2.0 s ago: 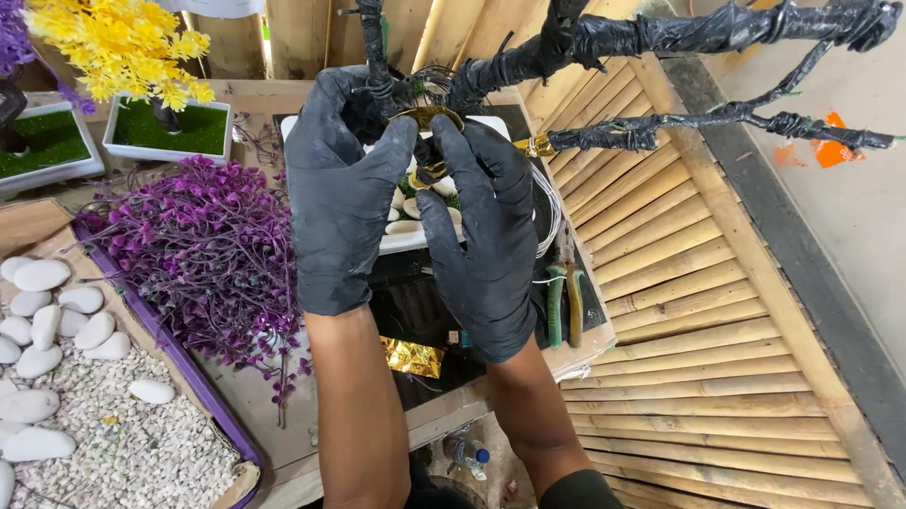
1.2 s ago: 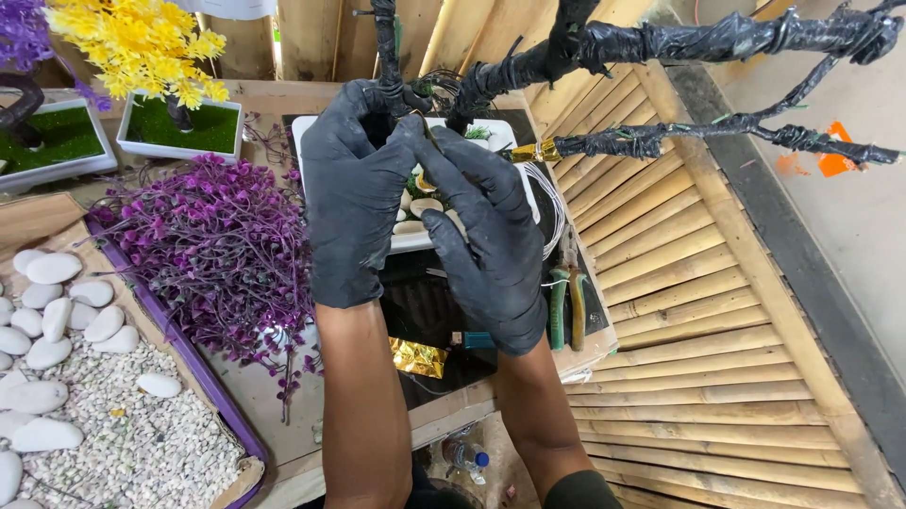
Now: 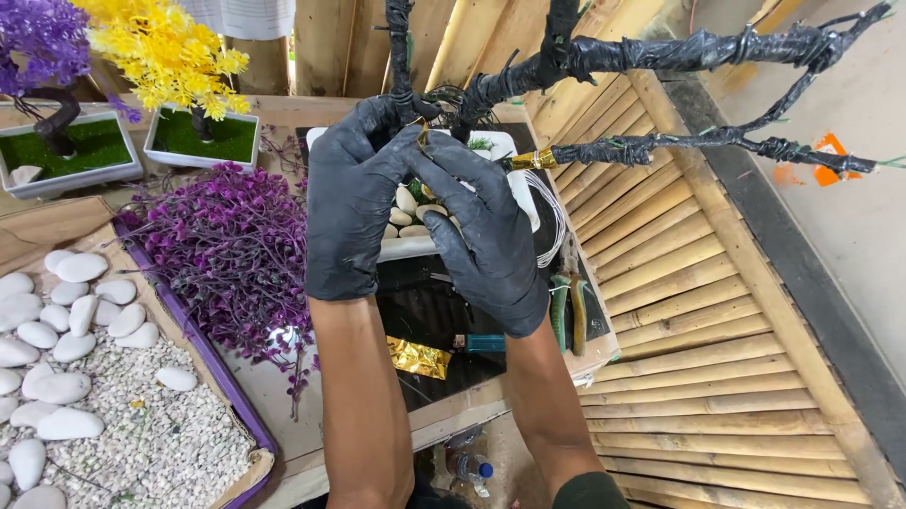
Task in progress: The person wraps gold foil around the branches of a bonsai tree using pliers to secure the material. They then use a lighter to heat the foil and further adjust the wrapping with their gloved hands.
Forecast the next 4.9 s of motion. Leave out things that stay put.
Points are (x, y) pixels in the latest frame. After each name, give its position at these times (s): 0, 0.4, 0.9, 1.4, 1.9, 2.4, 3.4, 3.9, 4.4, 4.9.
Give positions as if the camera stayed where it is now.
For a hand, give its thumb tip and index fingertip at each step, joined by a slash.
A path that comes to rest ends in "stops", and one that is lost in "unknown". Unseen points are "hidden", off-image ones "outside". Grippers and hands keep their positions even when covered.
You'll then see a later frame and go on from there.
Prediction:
left hand: (425, 123)/(431, 99) (417, 126)/(431, 102) (412, 147)/(400, 140) (392, 141)/(395, 138) (391, 130)/(394, 131) (389, 128)/(390, 124) (393, 121)/(398, 124) (397, 118)/(399, 118) (398, 128)/(399, 123) (403, 126)/(405, 118)
right hand: (435, 207)/(419, 159) (425, 214)/(414, 163) (412, 205)/(399, 178) (449, 204)/(448, 186) (404, 139)/(426, 98) (427, 138)/(417, 101) (417, 147)/(419, 105) (414, 142)/(421, 101) (409, 142)/(420, 106) (407, 158)/(431, 89)

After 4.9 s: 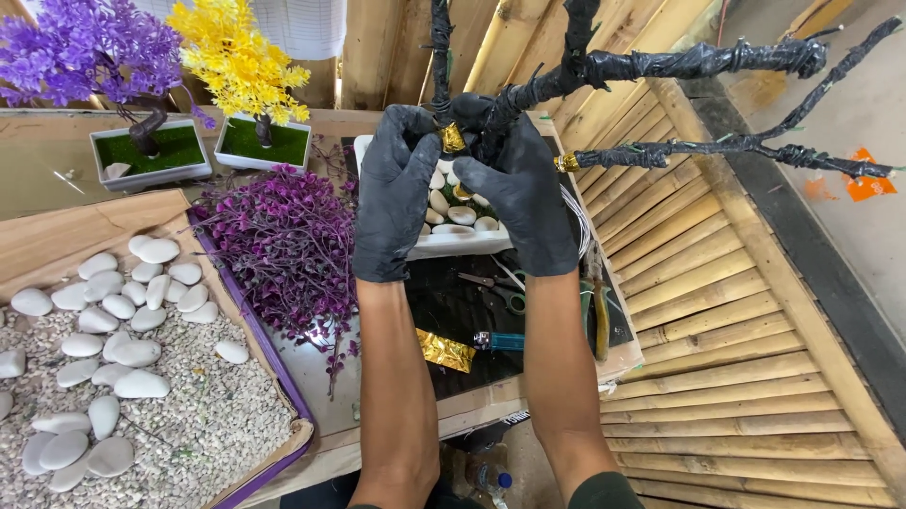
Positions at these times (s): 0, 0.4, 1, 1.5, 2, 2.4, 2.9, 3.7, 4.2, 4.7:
left hand: (439, 129)/(441, 123) (434, 130)/(437, 119) (437, 133)/(435, 132) (460, 137)/(454, 140) (458, 133)/(466, 123) (455, 134)/(468, 131) (455, 133)/(465, 131) (469, 129)/(471, 121) (452, 122)/(472, 115) (436, 124)/(447, 110)
right hand: (441, 158)/(465, 99) (460, 139)/(452, 111) (463, 135)/(459, 115) (466, 141)/(473, 110) (472, 139)/(477, 95) (556, 259)/(559, 234) (596, 299)/(592, 285) (565, 295)/(571, 281) stops

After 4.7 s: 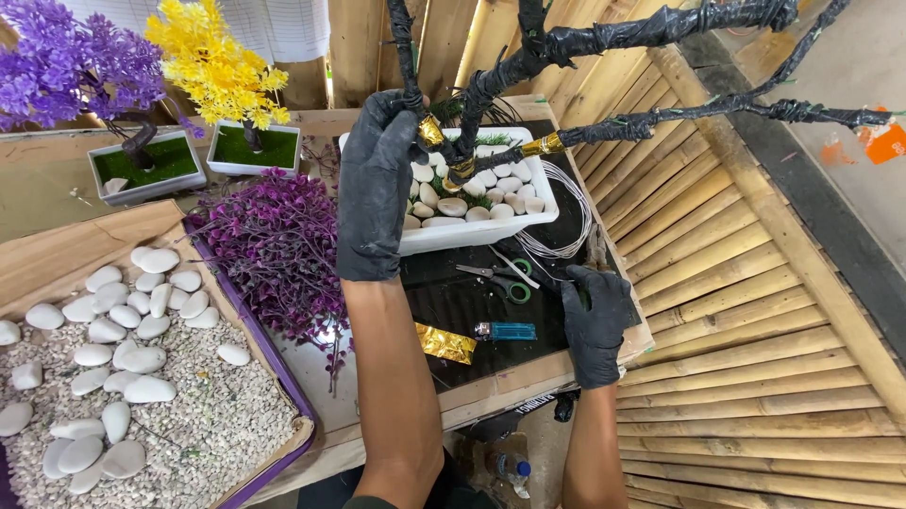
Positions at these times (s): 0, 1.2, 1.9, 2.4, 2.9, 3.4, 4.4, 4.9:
green-handled pliers: (595, 257) (595, 257) (595, 257) (612, 278) (609, 275) (608, 255) (618, 248) (673, 276)
left hand: (410, 114)/(421, 100) (421, 116)/(445, 119) stops
right hand: (568, 284)/(572, 269) (562, 269)/(572, 252) (614, 311)/(631, 303) (593, 322)/(606, 326) (597, 319)/(604, 308) (582, 302)/(615, 289) (600, 294)/(624, 303) (665, 294)/(665, 303)

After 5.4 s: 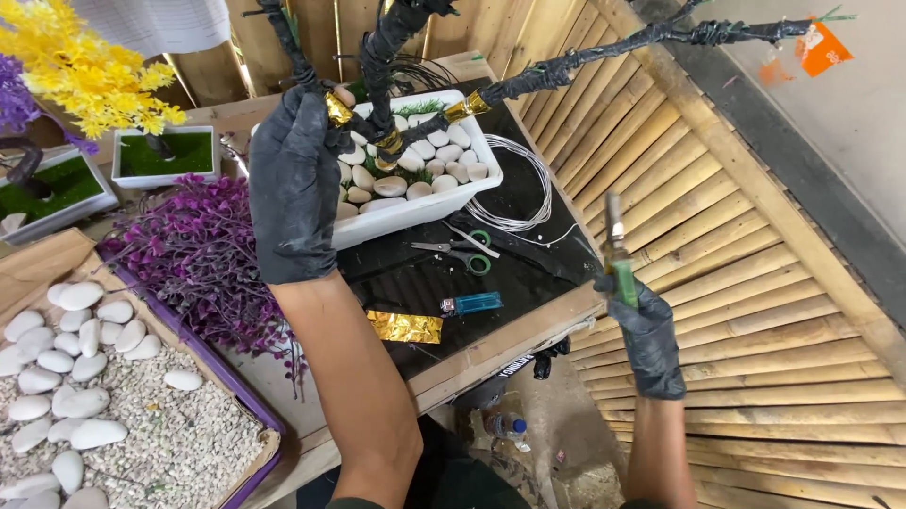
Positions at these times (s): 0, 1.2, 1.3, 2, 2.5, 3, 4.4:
green-handled pliers: (619, 257) (591, 271) (595, 271) (563, 292) (531, 292) (532, 292) (549, 310)
coil of silver wire: (508, 184) (508, 184) (508, 184) (508, 184) (508, 184) (508, 184) (520, 209)
right hand: (606, 298)/(608, 278) (599, 310)/(598, 314) (599, 313)/(606, 323) (579, 313)/(560, 328) (550, 328)/(526, 321) (525, 326)/(515, 323) (537, 363)/(545, 344)

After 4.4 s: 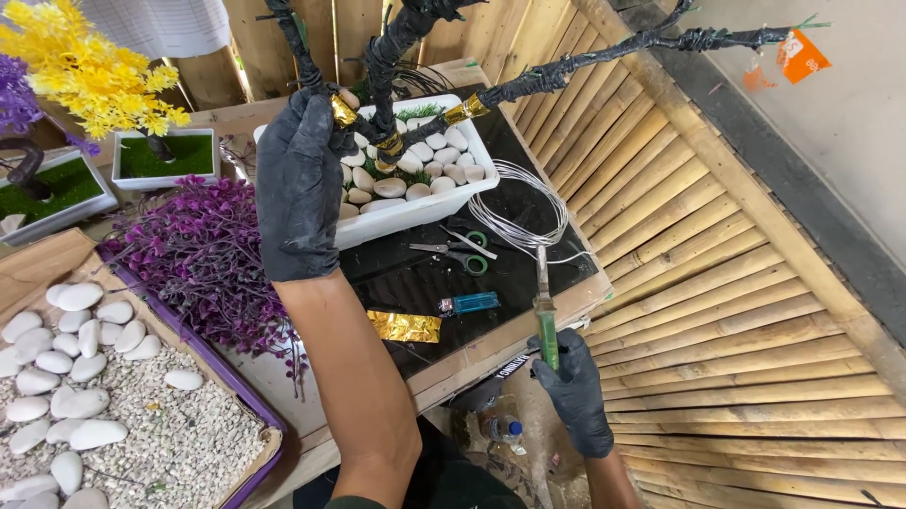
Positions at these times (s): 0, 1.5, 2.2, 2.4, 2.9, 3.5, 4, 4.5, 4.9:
small gold foil piece: (343, 110) (359, 129) stops
green-handled pliers: (545, 308) (519, 298) (516, 316) (509, 311) (516, 324) (495, 329) (488, 334) (476, 325) (467, 322)
coil of silver wire: (518, 206) (534, 221) (549, 235) (552, 239) (557, 229) (564, 237) (564, 239) (593, 244) (608, 263)
left hand: (321, 106)/(327, 84) (263, 182)/(274, 189) (529, 268)/(531, 261) (518, 260)/(516, 252) (507, 261)/(514, 253) (454, 268)/(456, 264) (447, 261)/(446, 258) (445, 269)/(447, 268) (447, 268)/(446, 267)
right hand: (534, 361)/(542, 342) (513, 351)/(523, 334) (507, 356)/(518, 333) (502, 355)/(515, 333) (530, 378)/(525, 353) (525, 390)/(516, 345) (525, 383)/(497, 358) (510, 370)/(496, 361) (498, 369)/(487, 360)

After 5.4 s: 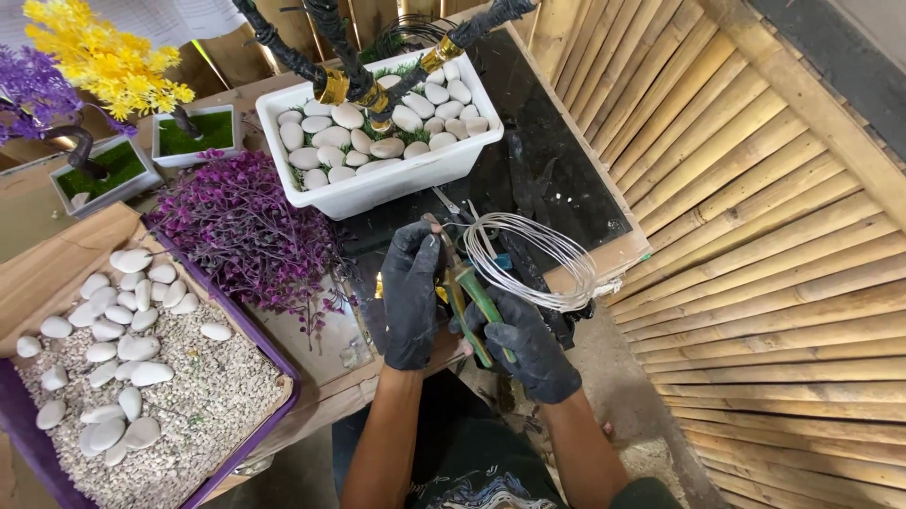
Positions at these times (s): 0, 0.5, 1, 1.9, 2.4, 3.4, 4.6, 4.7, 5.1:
green-handled pliers: (462, 279) (460, 275) (483, 281) (540, 293) (549, 287) (517, 295) stops
coil of silver wire: (529, 262) (507, 253) (531, 244) (507, 172) stops
short piece of silver wire: hidden hidden hidden (510, 254) (516, 247) (485, 261) hidden hidden hidden
left hand: (435, 238)/(438, 228) (433, 243)/(426, 228) (458, 237)/(451, 217) (485, 237)/(489, 235) (497, 238)/(499, 236) (485, 276)/(485, 246) (499, 267)/(493, 247) (496, 264)/(487, 247) (497, 263)/(496, 249)
right hand: (478, 319)/(467, 312) (461, 320)/(467, 298) (505, 331)/(489, 284) (572, 357)/(560, 335) (579, 349)/(564, 320) (543, 347)/(529, 324) (497, 336)/(511, 293) (503, 332)/(514, 292) (504, 328)/(506, 286)

